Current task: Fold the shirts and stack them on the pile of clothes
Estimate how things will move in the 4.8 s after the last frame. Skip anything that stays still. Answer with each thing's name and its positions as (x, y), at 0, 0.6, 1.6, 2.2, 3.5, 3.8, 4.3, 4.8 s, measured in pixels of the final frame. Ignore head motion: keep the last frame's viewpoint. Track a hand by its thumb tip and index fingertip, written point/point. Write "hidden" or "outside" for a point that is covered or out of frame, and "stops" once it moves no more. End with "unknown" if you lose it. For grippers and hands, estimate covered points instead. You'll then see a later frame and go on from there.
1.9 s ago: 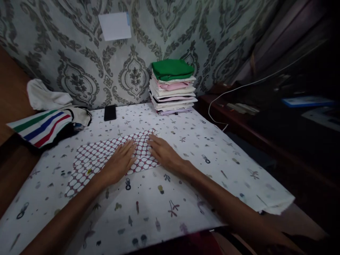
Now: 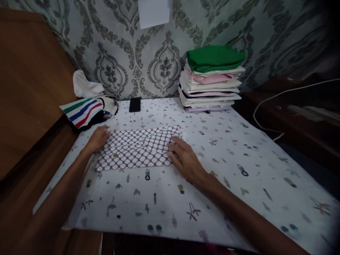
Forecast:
white shirt with red lattice pattern: (140, 148) (146, 148) (155, 146) (156, 145) (158, 144) (158, 143) (151, 149) (151, 149)
left hand: (110, 132)/(110, 128) (111, 135)/(106, 136) (134, 127)/(135, 125) (134, 126)/(137, 123) (137, 124)/(138, 124) (140, 140)/(140, 130) (137, 128)/(139, 126) (134, 126)/(135, 126)
right hand: (168, 152)/(165, 144) (95, 172)/(98, 166) (136, 161)/(141, 160) (141, 159)/(142, 159) (144, 160)/(140, 154) (146, 162)/(144, 153) (148, 128)/(144, 129) (141, 132)/(139, 130)

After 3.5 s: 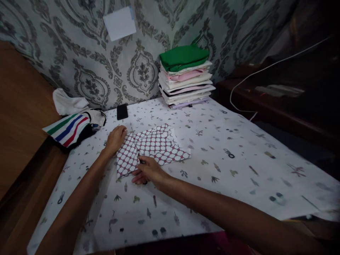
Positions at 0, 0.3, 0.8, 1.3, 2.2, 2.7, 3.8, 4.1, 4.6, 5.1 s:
white shirt with red lattice pattern: (149, 147) (149, 146) (144, 153) stops
left hand: (126, 131)/(127, 131) (131, 147)/(130, 137) (126, 135)/(128, 133) (123, 134)/(124, 134) (127, 134)/(129, 135) (120, 136)/(122, 137) stops
right hand: (137, 166)/(133, 160) (139, 167)/(137, 159) (137, 134)/(134, 135) (131, 139)/(129, 137) (134, 141)/(133, 143) (134, 142)/(133, 143) (131, 141)/(132, 143) stops

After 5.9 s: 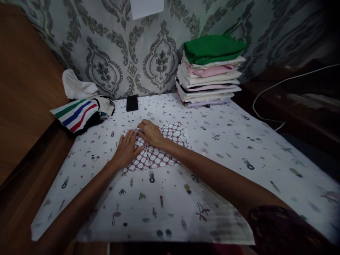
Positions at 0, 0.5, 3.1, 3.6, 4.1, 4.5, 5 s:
white shirt with red lattice pattern: (153, 151) (155, 151) (176, 142) (178, 140) (180, 143) (180, 143) (175, 144)
left hand: (143, 145)/(138, 133) (149, 159)/(142, 142) (172, 121)/(176, 119) (178, 121)/(182, 121) (179, 122)/(183, 122) (174, 122)/(175, 120) (163, 123)/(165, 122)

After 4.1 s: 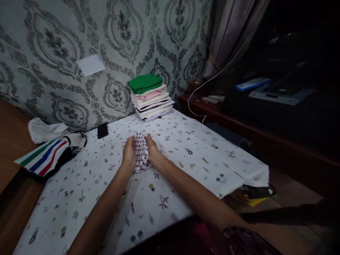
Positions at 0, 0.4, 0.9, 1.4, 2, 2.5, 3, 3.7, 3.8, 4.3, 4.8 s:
left hand: (132, 137)/(135, 136) (130, 138)/(132, 136) (126, 141)/(128, 139) (127, 141)/(125, 144) (142, 132)/(138, 137) (142, 133)/(141, 134) (139, 146)/(141, 140) (152, 157)/(152, 161) (152, 157)/(152, 161) (151, 160)/(152, 161) (148, 158)/(151, 157)
right hand: (144, 133)/(138, 136) (148, 145)/(142, 134) (146, 142)/(139, 138) (131, 159)/(132, 149) unknown

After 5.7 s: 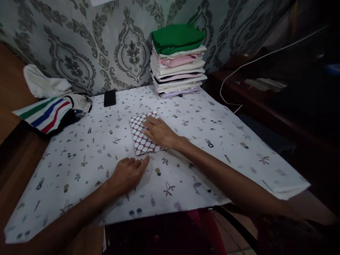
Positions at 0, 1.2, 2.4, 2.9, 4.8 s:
white shirt with red lattice pattern: hidden (147, 130) (150, 134) (150, 134) (178, 29)
left hand: (137, 163)/(146, 157) (122, 122)/(125, 121) (153, 143)/(142, 125) (133, 125)/(131, 120) (166, 31)/(162, 21)

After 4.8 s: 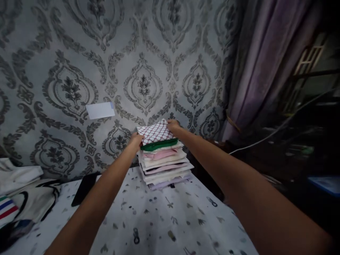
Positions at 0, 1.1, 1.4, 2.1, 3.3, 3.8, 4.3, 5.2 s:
multicolor striped shirt: (6, 210) (6, 210) outside outside outside (84, 224) outside outside
left hand: (146, 134)/(142, 127) outside/(39, 240) outside unknown

